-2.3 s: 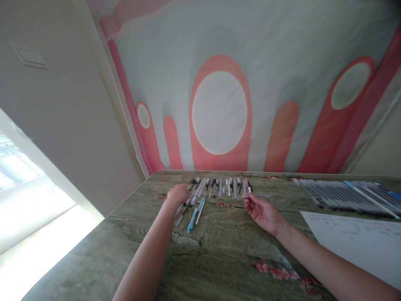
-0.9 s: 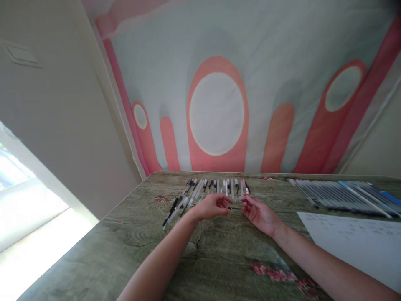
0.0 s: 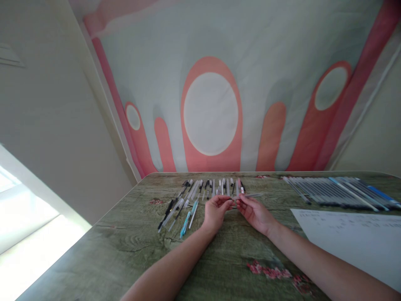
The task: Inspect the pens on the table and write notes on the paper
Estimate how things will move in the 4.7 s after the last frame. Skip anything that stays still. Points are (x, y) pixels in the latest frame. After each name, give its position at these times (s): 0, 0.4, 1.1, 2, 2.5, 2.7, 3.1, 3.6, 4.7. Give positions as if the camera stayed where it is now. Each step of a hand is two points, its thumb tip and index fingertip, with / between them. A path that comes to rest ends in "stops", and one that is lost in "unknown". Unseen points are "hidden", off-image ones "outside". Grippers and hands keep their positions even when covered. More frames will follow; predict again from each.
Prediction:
right hand: (243, 198)/(241, 195) (242, 199)/(240, 196) (242, 200)/(241, 196) (241, 199)/(239, 196) (241, 198)/(240, 202) stops

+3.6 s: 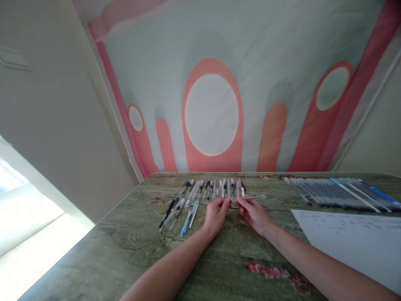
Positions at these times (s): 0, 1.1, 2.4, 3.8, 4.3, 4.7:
left hand: (228, 202)/(232, 205) (234, 208)/(232, 198) stops

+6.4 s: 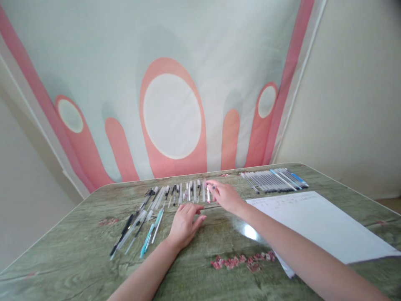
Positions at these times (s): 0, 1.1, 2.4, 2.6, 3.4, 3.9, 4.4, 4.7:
clear gel pen with dark end: (214, 187) (281, 195) (282, 195) (282, 195) (282, 195) (284, 194) (280, 194) (240, 202)
left hand: (204, 218)/(204, 210) (201, 213)/(204, 214) (202, 212)/(204, 214) (202, 212)/(204, 214) (202, 213)/(204, 214) (202, 212)/(204, 214) (183, 204)/(187, 202) (186, 205)/(188, 205)
right hand: (211, 188)/(207, 186) (273, 195)/(274, 199) (275, 196)/(275, 199) (275, 196)/(275, 199) (274, 196)/(275, 198) (276, 195)/(277, 198) (266, 193)/(266, 193) (229, 204)/(227, 205)

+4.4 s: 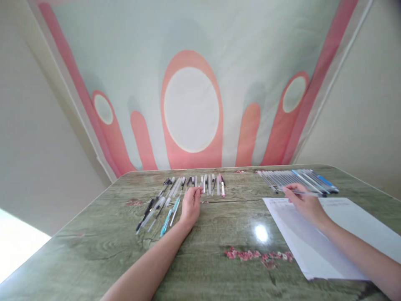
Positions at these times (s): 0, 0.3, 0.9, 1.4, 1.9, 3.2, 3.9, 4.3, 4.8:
clear gel pen with dark end: (302, 193) (257, 196) (236, 202) (236, 201) (234, 197) (230, 198) (230, 197) (230, 198) (233, 196)
left hand: (200, 192)/(203, 191) (202, 194)/(203, 194) (202, 203)/(202, 203) (206, 200)/(205, 202) (207, 196)/(210, 202) (209, 197)/(210, 202) (209, 198)/(210, 203) (209, 198)/(210, 202) (204, 192)/(205, 196)
right hand: (286, 191)/(286, 191) (245, 197)/(242, 199) (227, 201)/(223, 204) (229, 199)/(225, 201) (233, 195)/(226, 197) (231, 196)/(225, 196) (231, 197)/(225, 198) (231, 197)/(225, 198) (233, 194)/(226, 195)

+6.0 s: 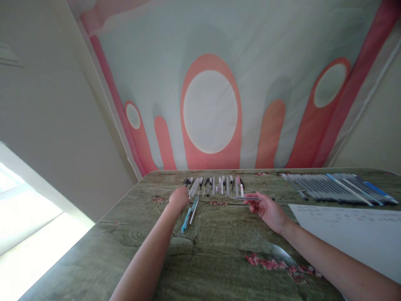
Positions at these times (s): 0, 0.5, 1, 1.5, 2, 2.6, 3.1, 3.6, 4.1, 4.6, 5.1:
clear gel pen with dark end: (254, 198) (253, 198) (252, 198) (249, 199) (248, 201) (246, 200) (246, 201) (246, 201) (245, 202) (240, 198) (282, 178)
clear pen cap: hidden (205, 191) (225, 196) (230, 199) (230, 198) (229, 195) (229, 194) (227, 193) (227, 193) (224, 194) (273, 174)
left hand: (188, 201)/(187, 198) (205, 196)/(206, 192) (225, 195)/(225, 194) (226, 196)/(226, 194) (226, 196)/(227, 195) (230, 203)/(227, 188) (230, 205)/(226, 187) (231, 207)/(226, 185) (233, 201)/(225, 185) (227, 195)/(224, 186) (232, 200)/(232, 194)
right hand: (258, 193)/(247, 197) (258, 194)/(247, 197) (257, 195)/(249, 196) (254, 197)/(246, 197) (252, 199)/(245, 197) (251, 201)/(243, 195) (249, 202)/(240, 196) (250, 204)/(240, 195) (248, 203)/(239, 195) (249, 199)/(242, 196) (291, 180)/(290, 180)

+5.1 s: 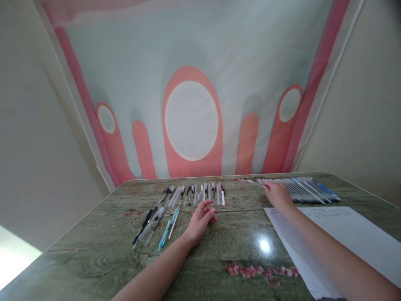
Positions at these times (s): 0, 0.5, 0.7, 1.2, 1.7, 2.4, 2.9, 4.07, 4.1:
clear gel pen with dark end: (258, 185) (262, 185) (264, 186) (268, 189) stops
left hand: (213, 210)/(213, 203) (216, 211)/(216, 204) (216, 211)/(216, 205) (217, 213)/(216, 206) (217, 213)/(216, 206) (218, 216)/(217, 209) (180, 210)/(178, 211) (173, 230)/(172, 230) (173, 230)/(172, 230)
right hand: (266, 186)/(265, 186) (266, 191)/(268, 193) (268, 192)/(271, 193) (274, 192)/(279, 192) (273, 190)/(278, 191) (275, 192)/(280, 193) (269, 190)/(271, 190) (234, 214)/(233, 217) (234, 214)/(233, 217)

